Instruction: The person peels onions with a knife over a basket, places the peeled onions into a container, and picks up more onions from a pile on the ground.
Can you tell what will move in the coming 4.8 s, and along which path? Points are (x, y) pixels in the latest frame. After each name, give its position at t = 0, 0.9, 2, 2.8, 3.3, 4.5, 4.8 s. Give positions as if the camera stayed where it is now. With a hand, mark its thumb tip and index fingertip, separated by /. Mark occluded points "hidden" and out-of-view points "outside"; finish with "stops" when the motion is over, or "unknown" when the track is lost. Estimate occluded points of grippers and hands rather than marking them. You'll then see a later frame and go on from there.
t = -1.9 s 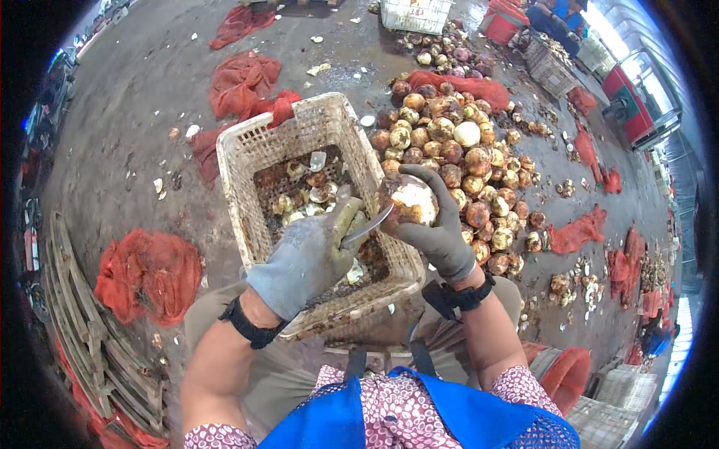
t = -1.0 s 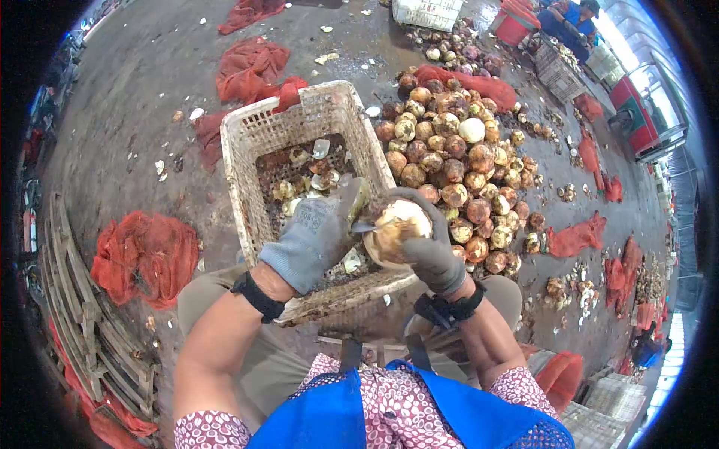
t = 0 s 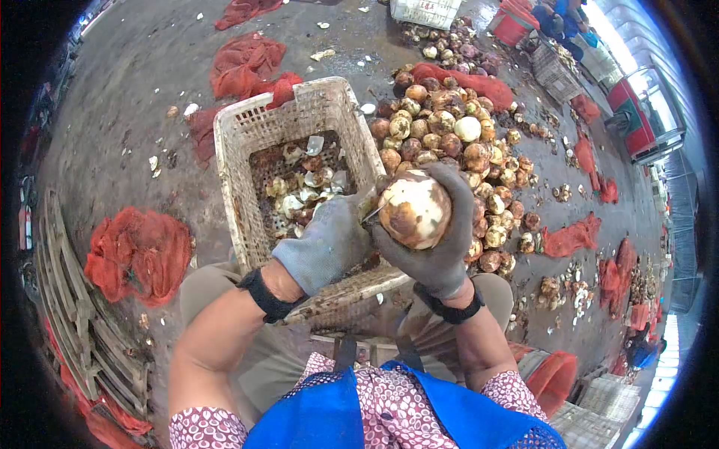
small curved knife: (368, 216) (349, 220) (377, 216) (371, 227) (373, 217) (361, 196) (380, 194)
large onion: (415, 210) (415, 225) (392, 209) (395, 206) (429, 191) (387, 214) (385, 192)
left hand: (384, 225)/(390, 191) (378, 253)/(386, 228) (395, 249)/(389, 167) (354, 233)/(357, 223) (361, 214)/(373, 181) (362, 201)/(375, 170) (352, 194)/(363, 161)
right hand: (390, 223)/(436, 168) (428, 229)/(390, 202) (430, 179)/(398, 187) (379, 232)/(396, 181) (428, 207)/(418, 162) (377, 230)/(369, 192) (376, 186)/(379, 177)

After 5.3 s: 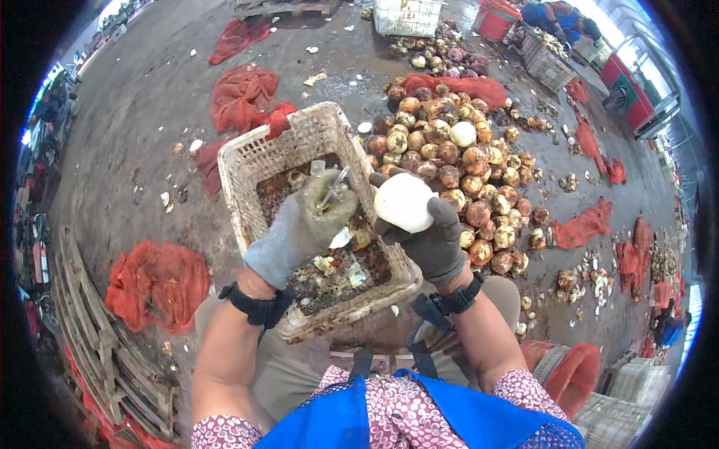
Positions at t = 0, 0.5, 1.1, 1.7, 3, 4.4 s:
small curved knife: (333, 191) (328, 192) (318, 170) (343, 206) (311, 181) (319, 190)
large onion: (404, 203) (375, 224) (391, 201) (378, 212) (391, 224) hidden
left hand: (349, 203)/(345, 172) (350, 208)/(364, 195) (348, 196)/(342, 174) (353, 206)/(363, 182) (322, 188)/(324, 158) (350, 206)/(357, 201)
right hand: (439, 195)/(396, 171) (386, 234)/(363, 188) (405, 187)/(383, 181) (376, 208)/(367, 190) (404, 212)/(371, 201) (500, 225)/(495, 204)

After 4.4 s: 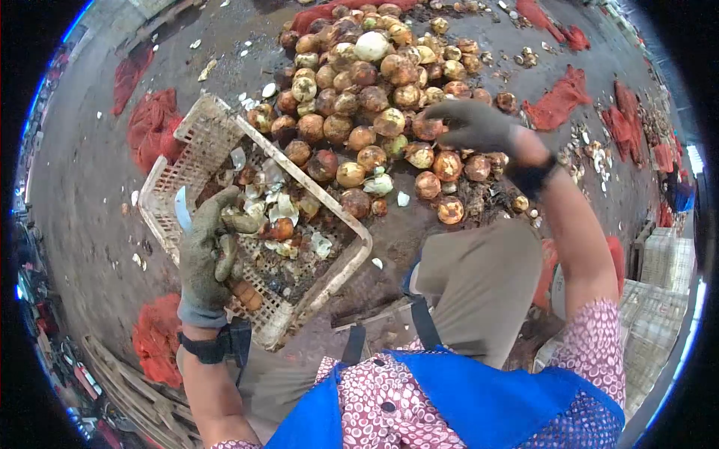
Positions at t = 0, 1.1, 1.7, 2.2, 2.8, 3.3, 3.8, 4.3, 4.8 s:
small curved knife: (188, 220) (185, 231) (150, 260) (134, 283) (128, 258) (224, 259) (231, 260) (238, 263) (243, 270)
medium onion: hidden (250, 185) (166, 245) (150, 261) (204, 248) (224, 240) (219, 248) (227, 259) (232, 291)
left hand: (224, 218)/(238, 202) (208, 235)/(212, 195) (156, 253)/(166, 234) (144, 272)/(142, 236) (141, 244)/(150, 223) (222, 267)/(214, 240) (228, 273)/(222, 249) (237, 282)/(226, 248) (236, 279)/(225, 236)
right hand: (443, 140)/(427, 115) (232, 212)/(235, 145) (170, 227)/(179, 216) (200, 247)/(189, 204) (195, 269)/(192, 218) (229, 272)/(197, 214) (228, 273)/(189, 226) (226, 285)/(205, 240) (223, 294)/(212, 258)

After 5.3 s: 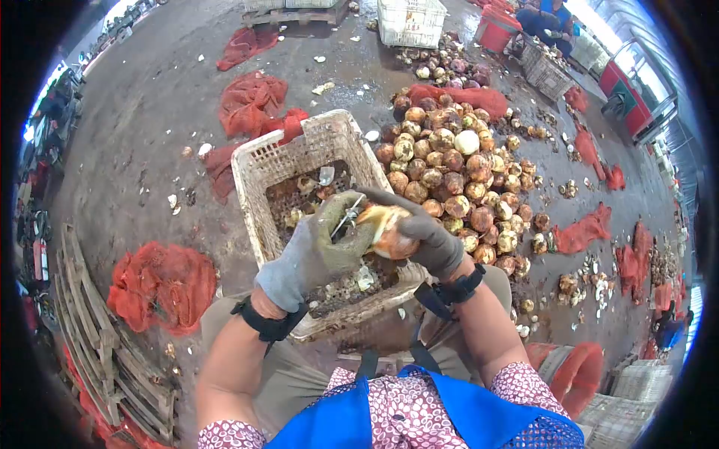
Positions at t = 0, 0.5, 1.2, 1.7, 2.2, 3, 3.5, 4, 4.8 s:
small curved knife: (345, 220) (382, 264) (370, 229) (357, 220) (365, 232) (350, 223) (329, 192) (319, 191) (378, 236)
medium onion: (389, 231) (372, 221) (382, 211) (401, 214) (392, 217) (402, 229) (384, 219) (421, 202) (429, 210)
left hand: (368, 230)/(369, 206) (362, 247)/(371, 222) (370, 217)/(367, 193) (352, 219)/(351, 209) (349, 243)/(353, 220) (372, 238)/(377, 217) (362, 202)/(364, 210) (345, 201)/(347, 211) (380, 246)/(373, 242)
right hand: (407, 226)/(363, 194) (386, 195)/(361, 197) (397, 200)/(374, 190) (403, 220)/(388, 186) (380, 230)/(379, 187) (417, 222)/(374, 199) (397, 202)/(372, 200) (429, 207)/(412, 179) (426, 224)/(412, 184)

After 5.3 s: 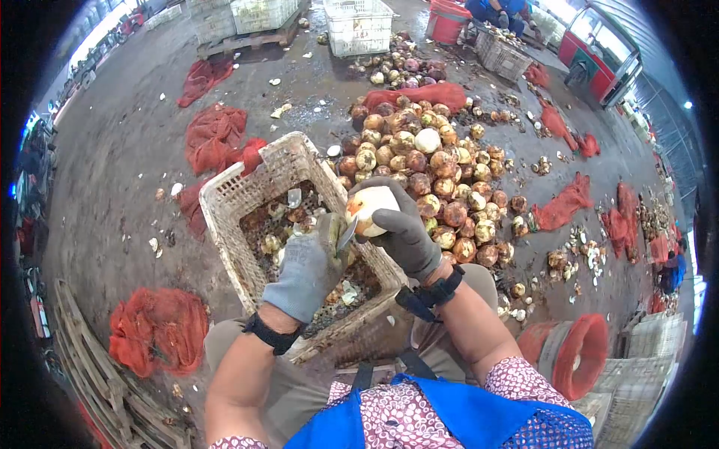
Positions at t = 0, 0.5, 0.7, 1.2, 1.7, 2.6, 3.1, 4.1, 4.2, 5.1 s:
small curved knife: (346, 236) (318, 233) (330, 230) (329, 244) (331, 245) (332, 243) (328, 227) (313, 207) (329, 215) (302, 216)
medium onion: (372, 211) (370, 216) (367, 228) (359, 249) (361, 252) (358, 246) (351, 212) (344, 198) (352, 204) (363, 201)
left hand: (341, 249)/(338, 217) (346, 241)/(353, 241) (348, 237)/(345, 207) (342, 251)/(352, 226) (332, 255)/(350, 228) (334, 252)/(354, 227) (324, 221)/(328, 198) (350, 218)/(332, 193) (353, 220)/(331, 188) (311, 221)/(315, 189)
right hand: (379, 214)/(363, 187) (379, 214)/(362, 190) (362, 241)/(349, 213) (351, 260)/(341, 237) (352, 262)/(342, 248) (352, 252)/(339, 239) (338, 217)/(339, 206) (361, 193)/(347, 196) (365, 194)/(344, 193) (383, 195)/(347, 192)

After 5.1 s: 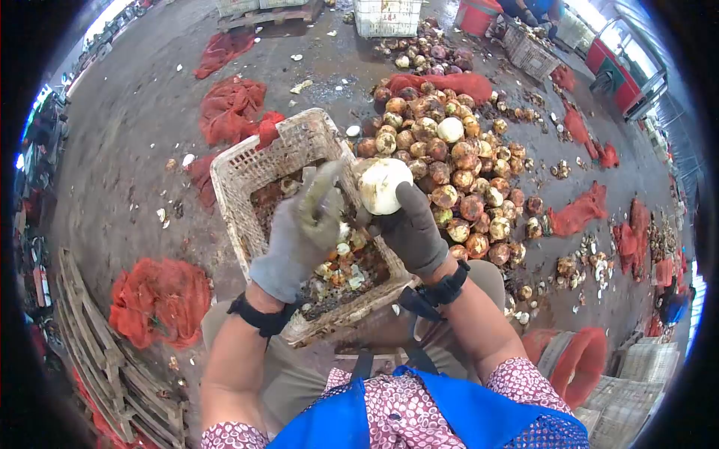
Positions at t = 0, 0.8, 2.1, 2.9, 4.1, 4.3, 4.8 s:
small curved knife: (318, 196) (360, 207) (293, 213) (328, 185) (322, 187) (340, 192) (384, 226)
medium onion: (385, 186) (363, 205) (350, 236) (368, 215) (381, 208) (390, 203) (389, 217)
left hand: (328, 202)/(334, 169) (334, 235)/(333, 172) (313, 242)/(322, 239) (348, 200)/(360, 195) (317, 195)/(311, 184) (346, 198)/(345, 194) (358, 239)/(357, 189)
right hand: (408, 182)/(368, 175) (378, 206)/(349, 188) (348, 259)/(331, 195) (364, 218)/(355, 205) (403, 183)/(369, 183) (408, 179)/(388, 179) (416, 190)/(392, 193)

